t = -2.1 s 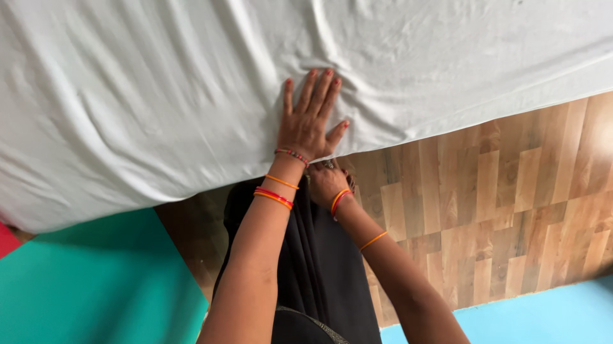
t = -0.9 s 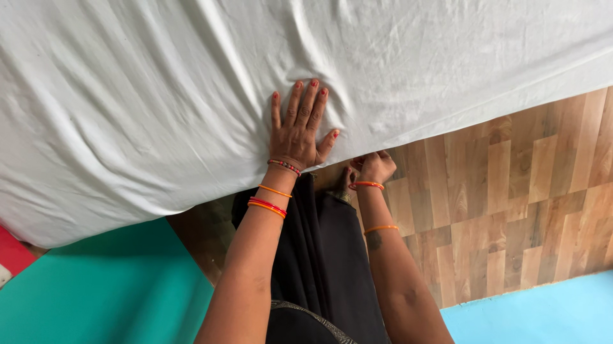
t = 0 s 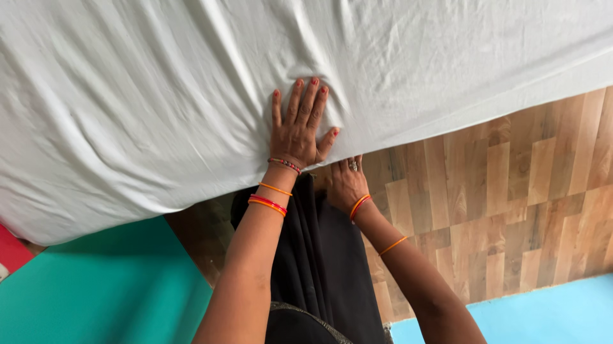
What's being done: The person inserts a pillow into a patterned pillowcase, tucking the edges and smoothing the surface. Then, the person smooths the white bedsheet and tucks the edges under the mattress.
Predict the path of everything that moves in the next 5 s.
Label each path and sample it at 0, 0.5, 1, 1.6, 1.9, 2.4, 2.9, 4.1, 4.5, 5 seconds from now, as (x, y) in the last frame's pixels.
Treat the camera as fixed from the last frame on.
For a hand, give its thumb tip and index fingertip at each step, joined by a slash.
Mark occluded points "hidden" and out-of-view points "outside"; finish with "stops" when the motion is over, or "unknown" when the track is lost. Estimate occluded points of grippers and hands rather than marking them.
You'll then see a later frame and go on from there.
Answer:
white bedsheet: (292, 86) (294, 85) (313, 65) (312, 58) (305, 60) (299, 49) (294, 42) (347, 78) (368, 83) (348, 84)
left hand: (335, 126)/(324, 87) (335, 127)/(324, 88) (333, 127)/(322, 88) (332, 128)/(320, 91) (332, 130)/(320, 92) (334, 129)/(322, 90) (334, 130)/(322, 91) (407, 102)/(400, 55) (402, 99)/(396, 56) (403, 97)/(396, 57)
right hand: (325, 181)/(335, 151) (329, 178)/(332, 165) (423, 53)/(468, 18) (421, 59)/(464, 24) (423, 57)/(466, 22) (426, 54)/(466, 23) (426, 54)/(467, 24) (424, 54)/(463, 20) (446, 150)/(443, 144) (415, 137)/(412, 129)

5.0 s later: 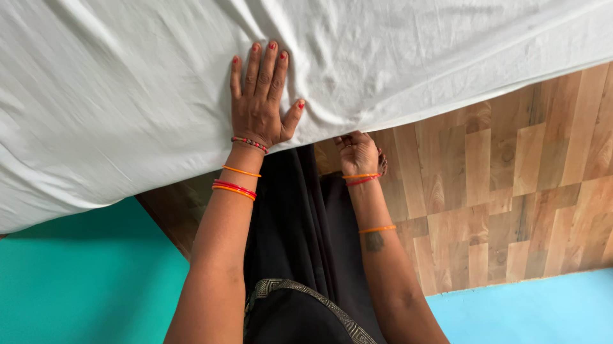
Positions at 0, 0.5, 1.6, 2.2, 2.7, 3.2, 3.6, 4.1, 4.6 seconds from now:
white bedsheet: (259, 78) (261, 76) (261, 74) (265, 69) (272, 61) (309, 19) (296, 9) outside (301, 14)
left hand: (299, 95)/(284, 52) (299, 97)/(283, 54) (300, 98)/(282, 54) (299, 97)/(283, 52) (301, 99)/(285, 55) (298, 100)/(282, 55) (301, 102)/(283, 58) (276, 42)/outside (402, 46)/outside
right hand: (352, 131)/(351, 121) (350, 135)/(346, 135) (317, 164)/(317, 129) (302, 167)/(298, 131) (348, 65)/(378, 12) outside outside outside outside

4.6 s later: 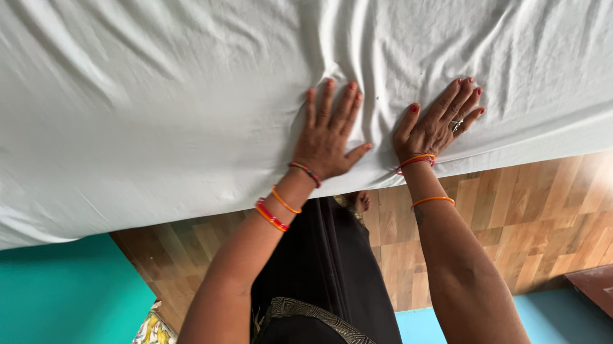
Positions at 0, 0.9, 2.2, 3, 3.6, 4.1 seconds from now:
white bedsheet: (292, 100) (332, 136) (326, 131) (333, 131) (335, 129) (330, 127)
right hand: (418, 103)/(461, 80) (398, 136)/(425, 110) (391, 167)/(387, 167) (359, 202)/(364, 187) (351, 206)/(354, 181) (341, 201)/(336, 178)

